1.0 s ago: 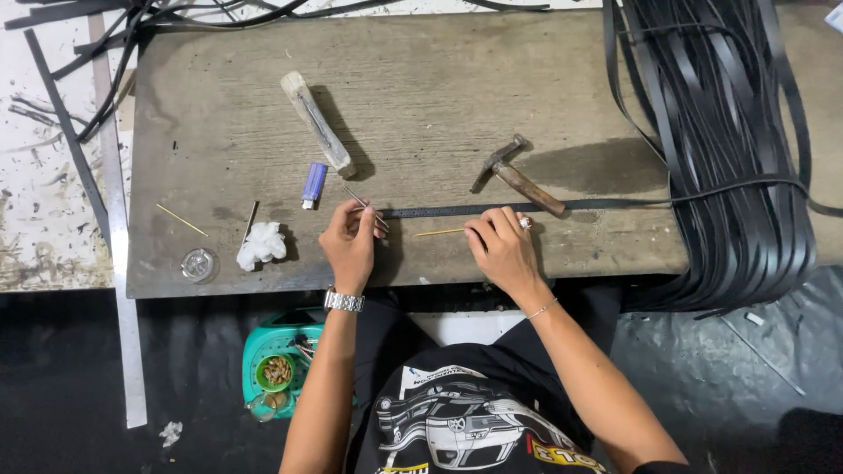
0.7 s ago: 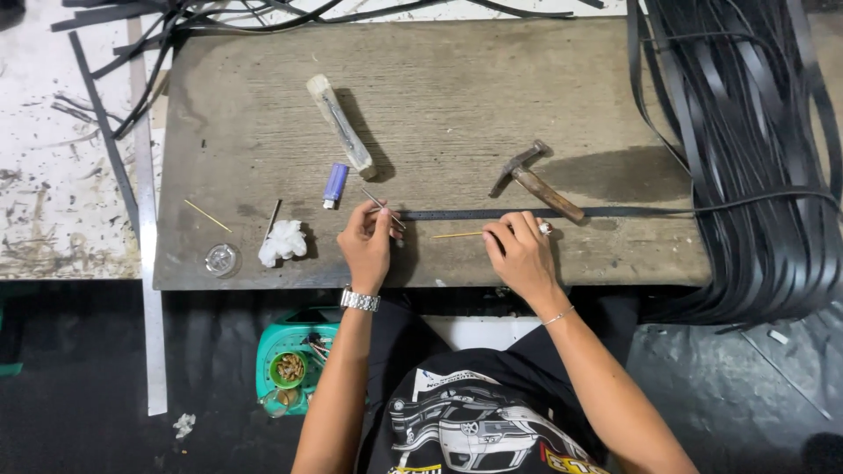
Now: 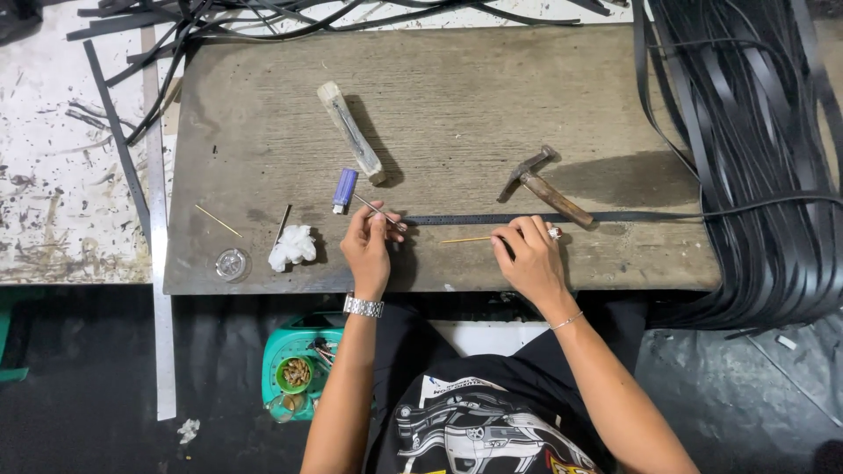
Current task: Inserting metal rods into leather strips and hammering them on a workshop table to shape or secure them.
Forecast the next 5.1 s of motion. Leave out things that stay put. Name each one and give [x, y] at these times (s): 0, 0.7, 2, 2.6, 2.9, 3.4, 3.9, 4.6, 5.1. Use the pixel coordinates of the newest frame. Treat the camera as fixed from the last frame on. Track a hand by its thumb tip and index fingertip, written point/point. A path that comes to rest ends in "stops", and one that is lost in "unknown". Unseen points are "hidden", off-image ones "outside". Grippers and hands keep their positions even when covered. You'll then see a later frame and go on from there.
thin golden stick: [470, 240] [471, 229] [422, 232] [422, 232] [423, 232] [422, 232] [423, 232] [428, 236] [429, 238]
right hand: [492, 237]/[496, 238] [492, 239]/[492, 236] [458, 246]/[435, 233] [458, 245]/[435, 233] [458, 247]/[435, 233] [458, 247]/[435, 233] [456, 247]/[435, 234] [449, 245]/[446, 243] [450, 246]/[447, 243]

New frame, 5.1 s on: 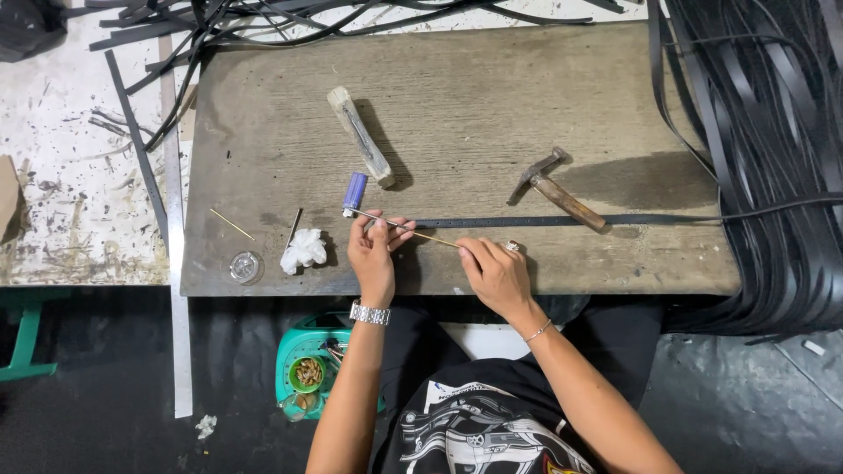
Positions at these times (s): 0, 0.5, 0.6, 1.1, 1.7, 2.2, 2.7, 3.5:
thin silver metal rod: [374, 217] [380, 219] [380, 219] [385, 219] [389, 221] [390, 220] [386, 221] [345, 226]
long black leather strip: [622, 220] [619, 220] [618, 220] [619, 220] [619, 220] [620, 219] [620, 220] [596, 219]
left hand: [379, 220]/[379, 212] [385, 224]/[386, 213] [385, 224]/[386, 213] [389, 224]/[389, 212] [393, 224]/[393, 210] [394, 225]/[394, 210] [391, 226]/[393, 215] [344, 226]/[344, 219]
right hand: [460, 250]/[457, 246] [460, 250]/[454, 246] [460, 249]/[454, 245] [460, 250]/[454, 246] [460, 250]/[455, 245] [460, 250]/[454, 246] [459, 252]/[452, 247] [459, 246]/[451, 227]

